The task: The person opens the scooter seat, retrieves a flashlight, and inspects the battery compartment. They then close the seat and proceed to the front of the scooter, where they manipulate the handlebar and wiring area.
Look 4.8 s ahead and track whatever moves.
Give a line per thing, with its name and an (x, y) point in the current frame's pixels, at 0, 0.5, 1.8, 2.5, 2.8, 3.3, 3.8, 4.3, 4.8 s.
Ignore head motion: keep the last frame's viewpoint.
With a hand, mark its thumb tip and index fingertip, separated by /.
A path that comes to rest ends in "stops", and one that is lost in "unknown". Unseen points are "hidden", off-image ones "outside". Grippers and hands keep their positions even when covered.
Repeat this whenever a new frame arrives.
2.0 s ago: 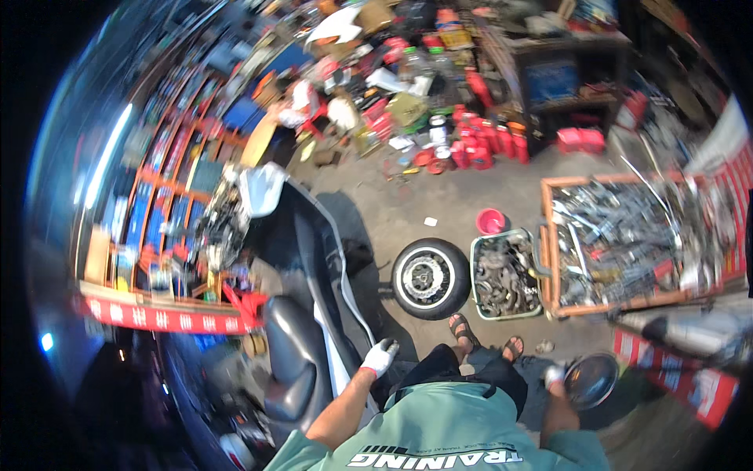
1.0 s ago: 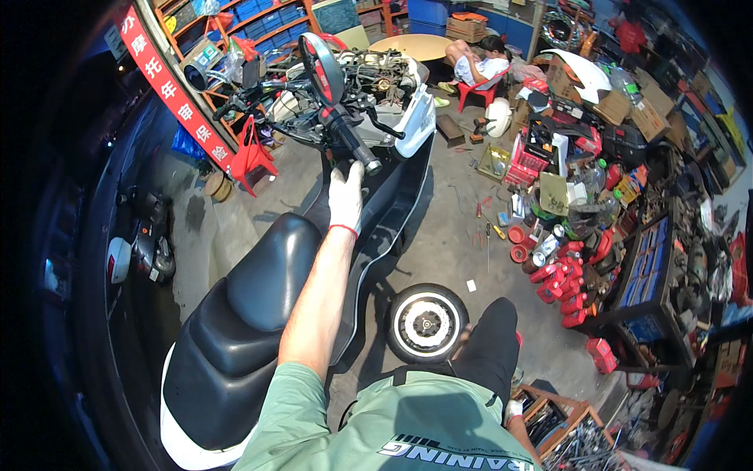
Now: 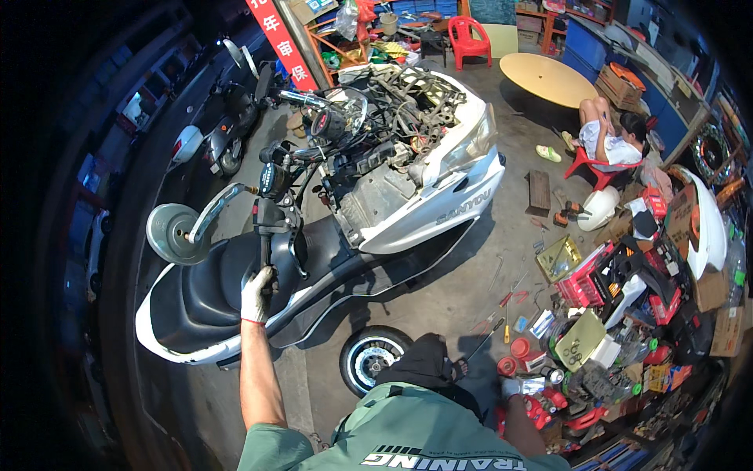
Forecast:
chrome scooter handlebar: (300, 153) (323, 153) (323, 115) (321, 152) (324, 159) (339, 157) (324, 178) (319, 196) (325, 182)
left hand: (271, 265)/(274, 265) (273, 274)/(276, 267) (372, 168)/(368, 147) (271, 289)/(263, 277) (258, 294)/(256, 285) (261, 303)/(259, 299) (251, 322)/(246, 323) (247, 344)/(242, 341) (251, 329)/(245, 329)
right hand: (502, 380)/(500, 379) (520, 328)/(518, 330) (525, 310)/(524, 310) (530, 301)/(527, 302) (531, 293)/(529, 294) (536, 253)/(530, 256) (521, 208)/(521, 211) (534, 182)/(533, 183) (485, 35)/(479, 34)

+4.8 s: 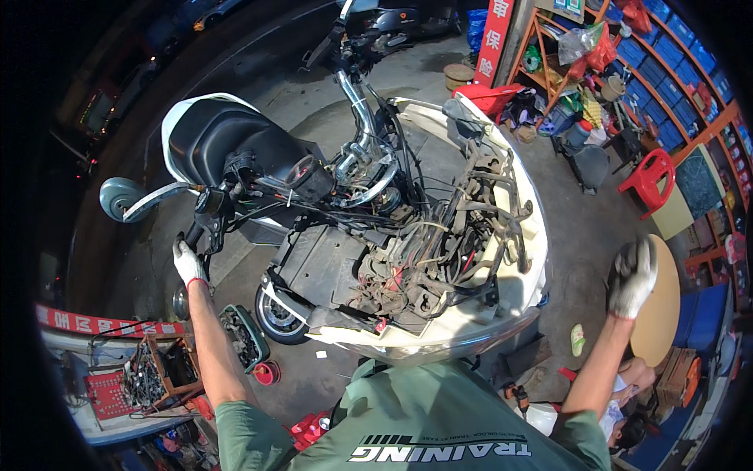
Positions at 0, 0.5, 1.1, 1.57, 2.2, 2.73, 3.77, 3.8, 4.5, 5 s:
chrome scooter handlebar: (339, 177) (355, 167) (362, 166) (358, 170) (341, 170) (344, 167) (351, 163) (351, 163) (353, 162) (346, 161)
thin black wire: hidden (427, 161) (426, 155) (426, 158) (407, 164) (415, 160) (424, 161) (424, 161) (428, 156) (434, 152)
right hand: (639, 247)/(637, 235) (444, 167)/(432, 157) (427, 159)/(429, 154) (430, 160)/(429, 153) (406, 173)/(407, 168) (415, 159)/(419, 160) (428, 155)/(424, 150) (429, 156)/(424, 150) (432, 151)/(428, 150) (439, 149)/(435, 150)

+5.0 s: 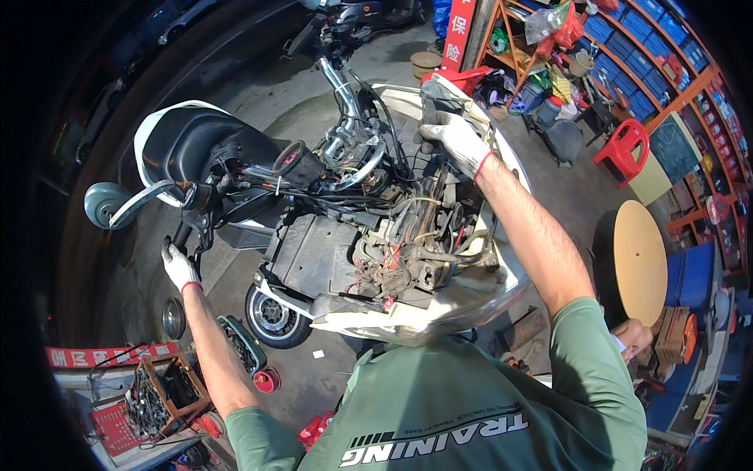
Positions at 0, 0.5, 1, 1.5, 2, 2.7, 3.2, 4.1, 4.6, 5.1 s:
chrome scooter handlebar: (325, 153) (328, 155) (333, 153) (337, 153) (339, 150) (324, 161) (315, 163) (356, 177) (370, 186) (371, 185)
thin black wire: (416, 132) (417, 131) (407, 122) (409, 148) (408, 150) (409, 137) (408, 143) (375, 128) stops
left hand: (170, 243)/(167, 235) (172, 242)/(170, 234) (174, 244)/(171, 236) (174, 243)/(171, 234) (175, 243)/(172, 235) (171, 243)/(168, 236) (170, 244)/(167, 236) (173, 258)/(169, 249) (170, 258)/(170, 252) (176, 261)/(172, 258)
right hand: (421, 128)/(417, 130) (419, 139)/(420, 135) (418, 134)/(414, 130) (417, 160)/(414, 155) (414, 163)/(417, 145) (411, 148)/(411, 136) (415, 154)/(412, 148) (454, 176)/(453, 170) (465, 221)/(461, 199) (443, 148)/(439, 146)

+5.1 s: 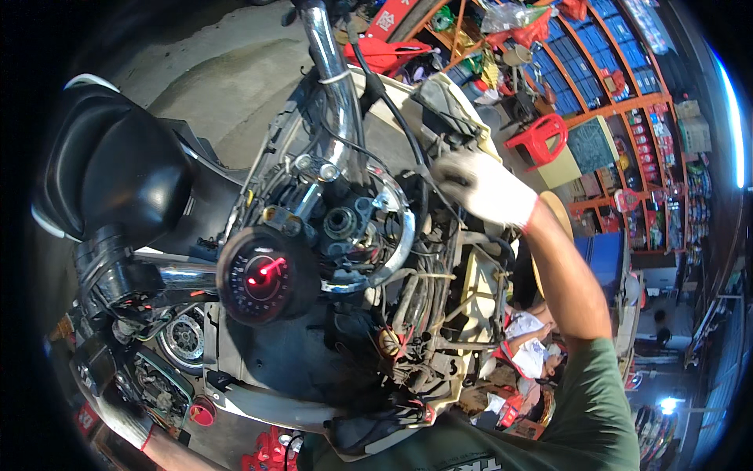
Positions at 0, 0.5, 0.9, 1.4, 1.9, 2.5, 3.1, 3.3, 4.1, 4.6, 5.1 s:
chrome scooter handlebar: (306, 200) (302, 193) (305, 191) (291, 196) (270, 194) (236, 189) (229, 182) (233, 175) (270, 226) (273, 206) (282, 198)
thin black wire: (374, 160) (384, 154) (390, 147) (394, 175) (406, 199) (357, 155) (328, 142) (348, 137) (349, 162) (369, 129) (399, 161)
left hand: (90, 374)/(80, 359) (86, 384)/(83, 371) (83, 385)/(79, 374) (82, 376)/(77, 367) (78, 363)/(69, 347) unknown
right hand: (449, 191)/(438, 182) (420, 184)/(418, 174) (428, 158)/(430, 153) (427, 160)/(426, 154) (441, 201)/(426, 194) (391, 183)/(382, 170) (372, 182)/(358, 169) (383, 177)/(370, 164) (369, 176)/(371, 166) (391, 149)/(381, 128) (422, 154)/(408, 148)

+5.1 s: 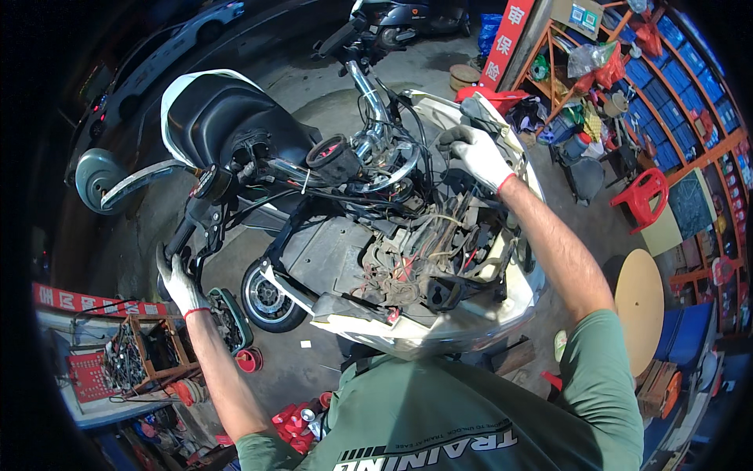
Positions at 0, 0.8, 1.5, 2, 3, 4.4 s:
thin black wire: (435, 146) (426, 159) (439, 139) (436, 145) (419, 160) (403, 157)
left hand: (174, 254)/(159, 244) (176, 253)/(161, 242) (177, 251)/(161, 239) (180, 250)/(165, 237) (164, 247)/(152, 240) (400, 168)/(389, 163)
right hand: (454, 144)/(446, 141) (431, 159)/(439, 144) (446, 135)/(438, 132) (427, 133)/(421, 132) (418, 162)/(414, 153) (401, 169)/(396, 155)

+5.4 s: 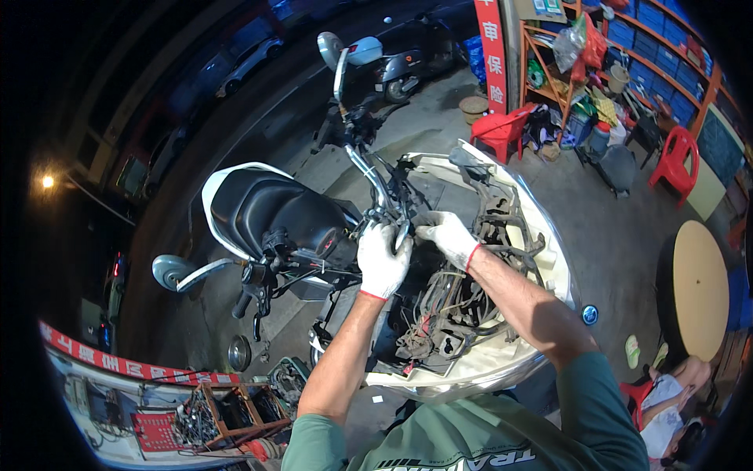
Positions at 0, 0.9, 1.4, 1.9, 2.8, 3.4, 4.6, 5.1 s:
thin black wire: (411, 228) (404, 226) (400, 224) (400, 225) (416, 208) (405, 203) (404, 218) (403, 215)
left hand: (407, 240)/(395, 236) (397, 236)/(392, 224) (374, 228)/(371, 205) (359, 222)/(355, 200) (404, 217)/(402, 212) (414, 218)/(409, 210) (394, 206)/(385, 207) (392, 213)/(388, 204)
right hand: (415, 231)/(409, 226) (410, 233)/(405, 235) (417, 242)/(419, 238) (412, 240)/(413, 232) (428, 201)/(425, 199) (404, 196)/(400, 189) (417, 231)/(409, 222) (416, 231)/(409, 225)

